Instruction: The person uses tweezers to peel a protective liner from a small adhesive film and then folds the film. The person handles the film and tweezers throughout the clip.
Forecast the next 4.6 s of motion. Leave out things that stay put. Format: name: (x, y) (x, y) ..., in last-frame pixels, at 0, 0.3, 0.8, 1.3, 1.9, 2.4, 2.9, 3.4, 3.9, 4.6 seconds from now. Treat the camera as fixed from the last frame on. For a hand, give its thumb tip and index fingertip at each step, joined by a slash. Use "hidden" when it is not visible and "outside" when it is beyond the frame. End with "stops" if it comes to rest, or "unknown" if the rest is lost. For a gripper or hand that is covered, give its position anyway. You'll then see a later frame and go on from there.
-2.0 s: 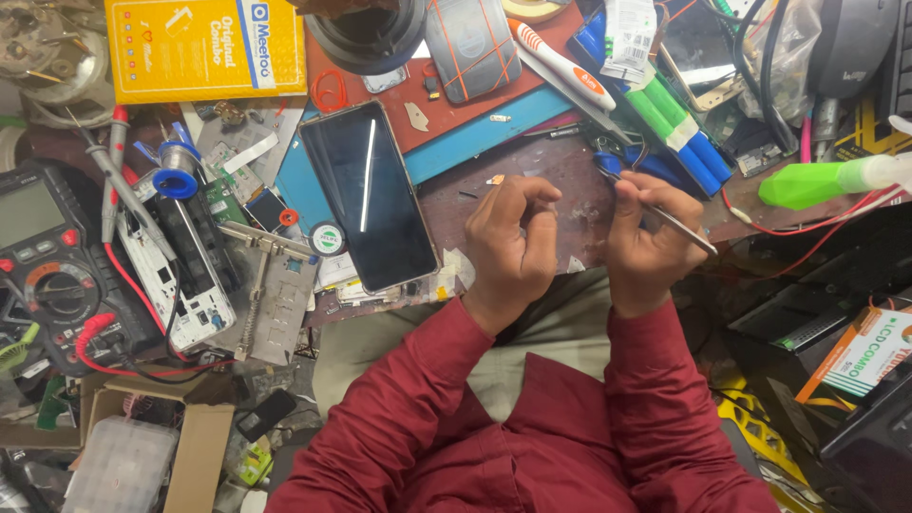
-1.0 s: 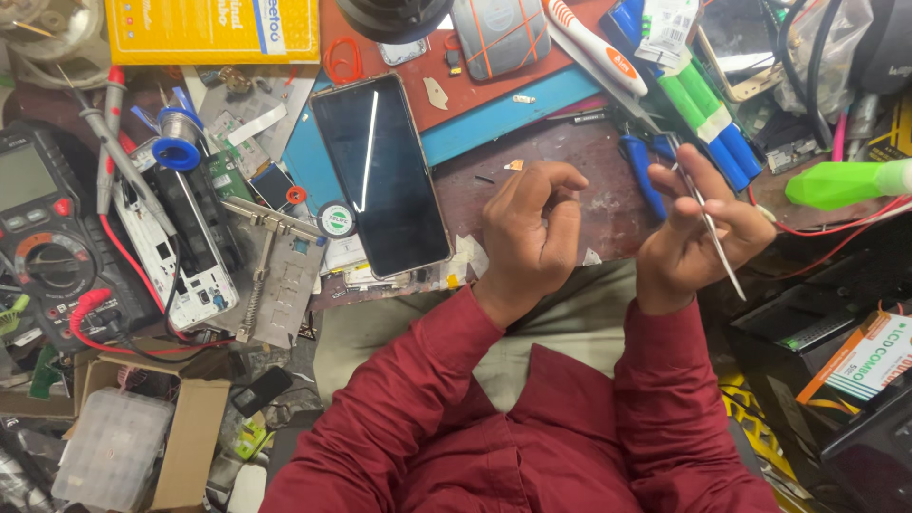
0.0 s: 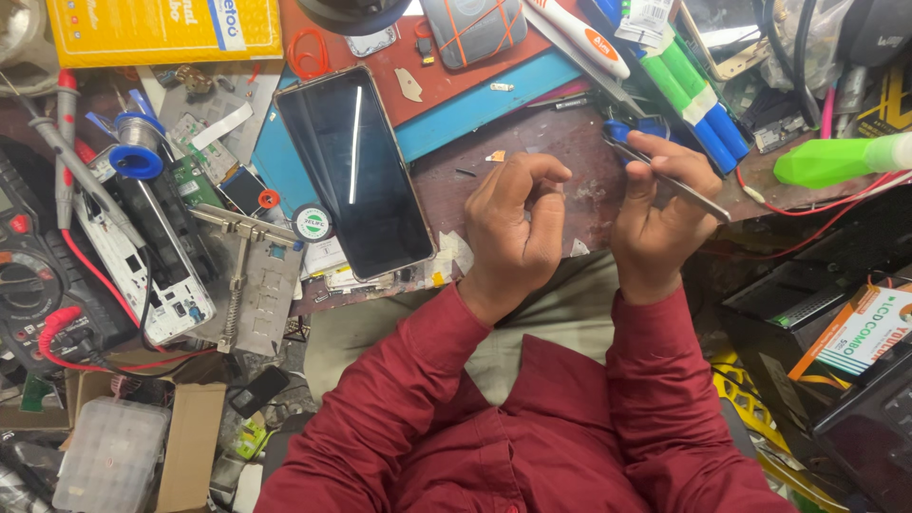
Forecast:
metal tweezers: (670, 181) (700, 172) (727, 172) (731, 178) (725, 178) (730, 180) (737, 180) (744, 179) (734, 174) (733, 172)
small clear adhesive film: hidden hidden hidden (612, 182) (604, 183) (603, 181) (613, 173) (620, 167) stops
left hand: (544, 187)/(558, 174) (545, 183)/(556, 170) (617, 190)/(601, 129) (612, 176)/(612, 167) (600, 170)/(601, 168) (574, 163)/(570, 122) (633, 181)/(629, 146) (635, 178)/(631, 140) (638, 183)/(635, 145) (628, 172)/(626, 142)
right hand: (633, 165)/(665, 161) (664, 156)/(693, 159) (743, 173)/(745, 156) (738, 180)/(738, 165) (726, 182)/(730, 163) (734, 181)/(734, 166) (741, 182)/(744, 166) (762, 178)/(764, 158) (741, 175)/(743, 158) (743, 174)/(753, 150)

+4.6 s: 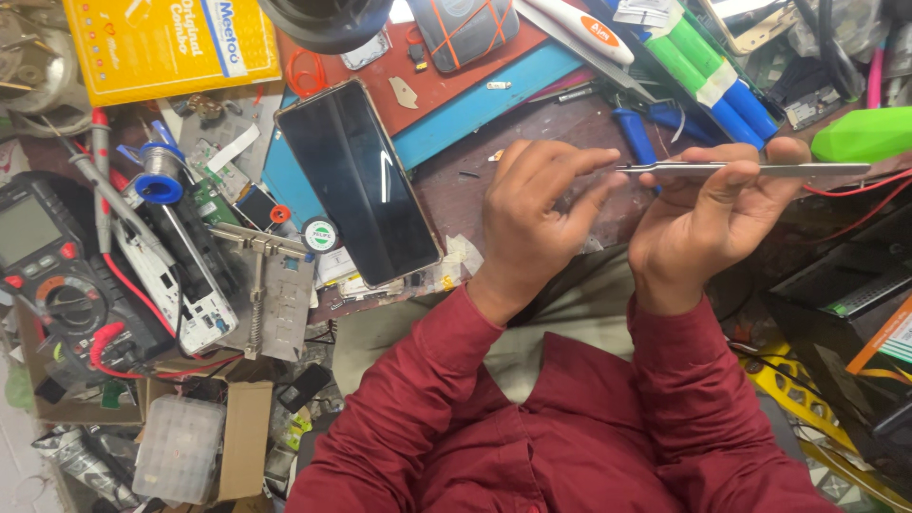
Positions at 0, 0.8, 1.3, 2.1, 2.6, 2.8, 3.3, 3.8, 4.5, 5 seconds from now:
small clear adhesive film: (616, 171) (606, 184) (611, 178) (618, 180) (610, 183) (608, 178) (617, 179) (624, 188) (601, 186) (605, 200)
left hand: (616, 182)/(610, 153) (599, 186)/(591, 178) (590, 167)/(586, 151) (627, 190)/(624, 158) (620, 190)/(616, 167) (621, 184)/(619, 160) (623, 185)/(622, 164) (609, 195)/(618, 183) (634, 195)/(622, 155) (631, 192)/(633, 172)
right hand: (751, 173)/(769, 143) (737, 173)/(793, 120) (752, 166)/(801, 124) (742, 168)/(776, 133) (731, 172)/(757, 158) (730, 173)/(759, 158) (737, 171)/(765, 152) (728, 161)/(762, 144) (726, 157)/(768, 142) (709, 157)/(751, 129)

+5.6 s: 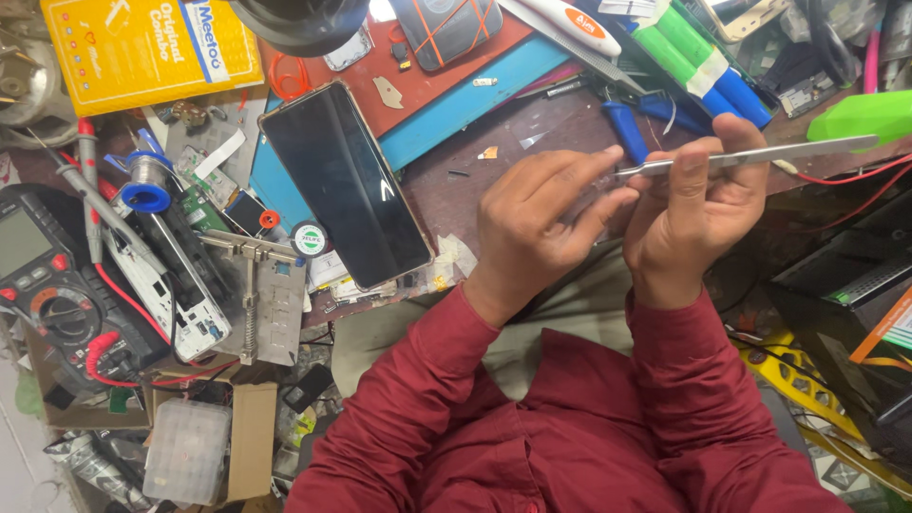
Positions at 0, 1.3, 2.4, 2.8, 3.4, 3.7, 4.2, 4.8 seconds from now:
metal tweezers: (744, 157) (688, 170) (607, 186) (594, 182) (605, 166) (604, 173) stops
left hand: (623, 196)/(615, 152) (606, 188)/(603, 158) (609, 212)/(584, 183) (607, 211)/(565, 164) (616, 199)/(599, 180) (613, 198)/(606, 174) (594, 196)/(594, 181) (598, 198)/(599, 177)
right hand: (693, 152)/(722, 127) (677, 167)/(682, 145) (585, 199)/(610, 166) (592, 194)/(612, 170) (606, 194)/(634, 177) (606, 193)/(631, 176) (592, 194)/(616, 170) (591, 195)/(616, 176)

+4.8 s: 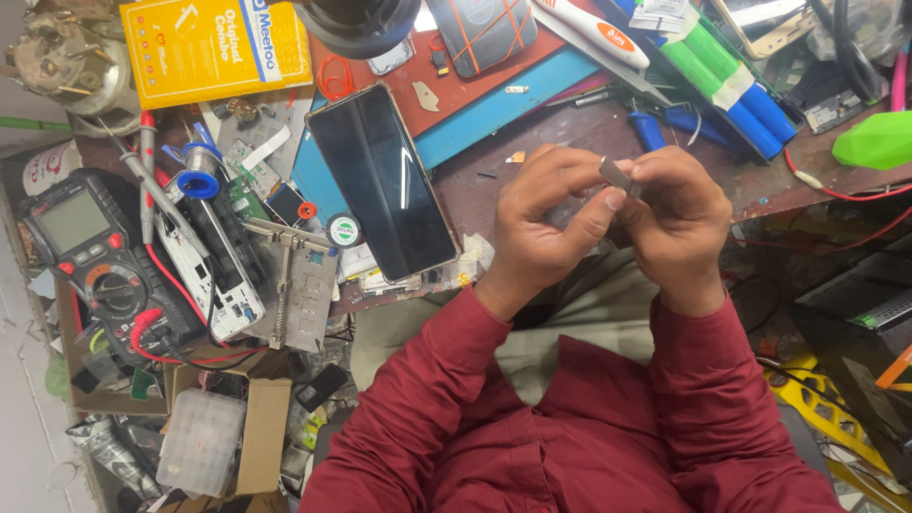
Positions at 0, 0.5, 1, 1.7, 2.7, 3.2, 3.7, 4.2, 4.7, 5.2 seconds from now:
metal tweezers: (621, 180) (622, 179) (622, 175) (630, 180) (603, 179) (599, 153) (588, 132) (594, 134) (600, 124) (596, 123)
left hand: (615, 197)/(617, 176) (618, 212)/(615, 168) (614, 197)/(613, 175) (622, 199)/(613, 183) (601, 191)/(593, 173) (601, 187)/(586, 173) (578, 168)/(582, 162) (587, 175)/(575, 151) (591, 167)/(575, 152) (583, 165)/(566, 159)
right hand: (609, 197)/(634, 179) (618, 200)/(633, 171) (612, 194)/(635, 176) (613, 197)/(642, 171) (595, 196)/(623, 167) (604, 199)/(640, 163) (603, 188)/(625, 156) (591, 197)/(612, 145) (607, 188)/(625, 143) (614, 184)/(639, 131)

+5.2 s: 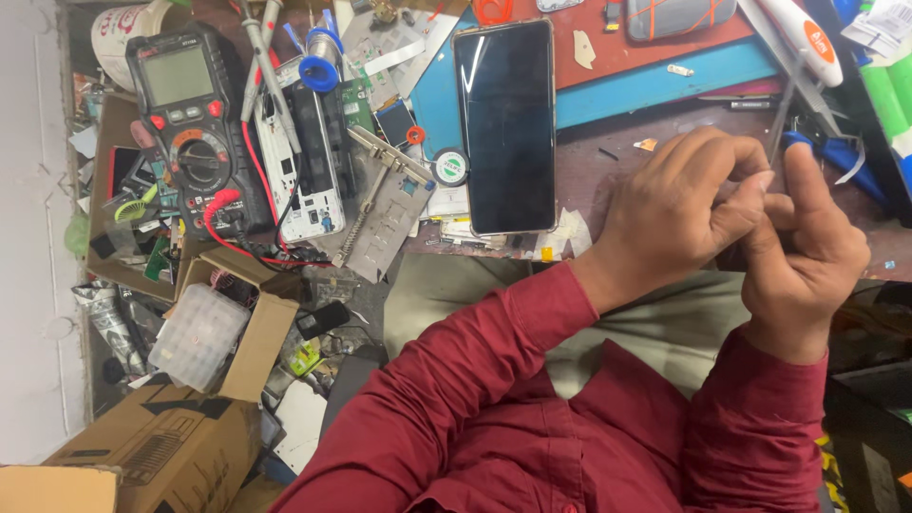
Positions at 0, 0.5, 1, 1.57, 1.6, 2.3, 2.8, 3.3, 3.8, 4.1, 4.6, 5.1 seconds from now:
metal tweezers: (775, 143) (884, 177) outside (790, 228) (780, 221) (785, 216) (873, 271) (817, 245) (814, 318) (813, 293) (726, 305) (589, 318)
small clear adhesive film: hidden hidden hidden (664, 197) (659, 192) (640, 222) hidden hidden hidden hidden hidden (520, 255)
left hand: (764, 183)/(741, 171) (762, 181)/(734, 180) (738, 377)/(760, 315) (543, 397)/(543, 371) (533, 394)/(533, 363) (509, 392)/(505, 348) (523, 389)/(519, 345) (525, 385)/(521, 339) (526, 385)/(517, 341) (526, 385)/(519, 339) (520, 337)/(526, 332) (523, 332)/(527, 328)
right hand: (750, 213)/(803, 165) (867, 215)/outside (892, 241)/(911, 223) (705, 214)/(737, 195) (692, 207)/(723, 185) (674, 217)/(738, 213) (742, 283)/(832, 250) (722, 263)/(791, 230) (713, 323)/(774, 293) (766, 296)/(844, 251) (652, 296)/(705, 288) (533, 280)/(590, 307)

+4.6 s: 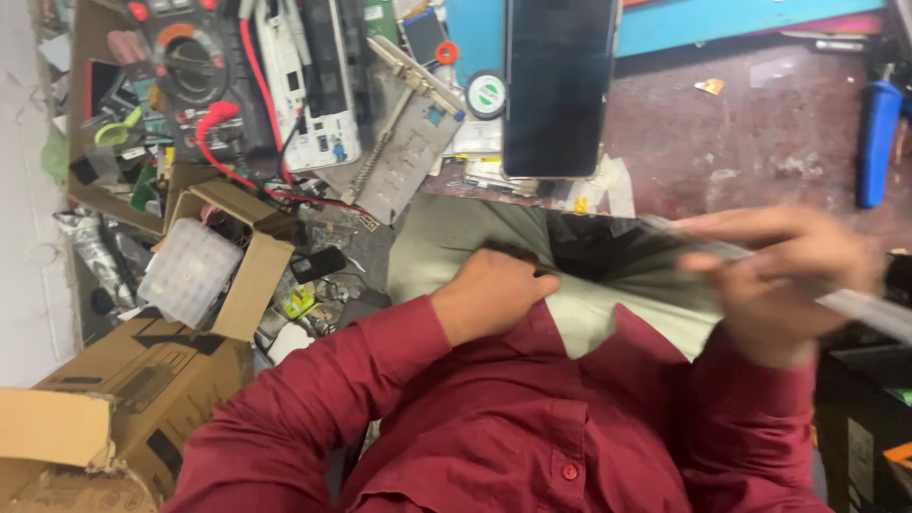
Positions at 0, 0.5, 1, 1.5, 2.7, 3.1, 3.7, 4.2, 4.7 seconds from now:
metal tweezers: (777, 271) (618, 276) (604, 274) (606, 274) (739, 247) (737, 253) (738, 254) (743, 254) (736, 245)
small clear adhesive film: hidden (549, 203) (546, 198) (544, 200) (605, 227) (611, 233) (615, 237) (620, 232) (598, 218)
left hand: (530, 294)/(537, 289) (534, 288)/(538, 285) (529, 291)/(535, 286) (527, 294)/(536, 288) (600, 270)/(586, 217) (608, 250)/(608, 234) (611, 252)/(614, 238) (616, 252)/(619, 234) (597, 262)/(589, 230)
right hand: (693, 256)/(754, 251) (558, 232)/(622, 264) (555, 228)/(604, 263) (555, 236)/(607, 258) (686, 244)/(734, 236) (680, 247)/(735, 238) (684, 254)/(738, 242) (686, 256)/(737, 246) (685, 244)/(741, 236)

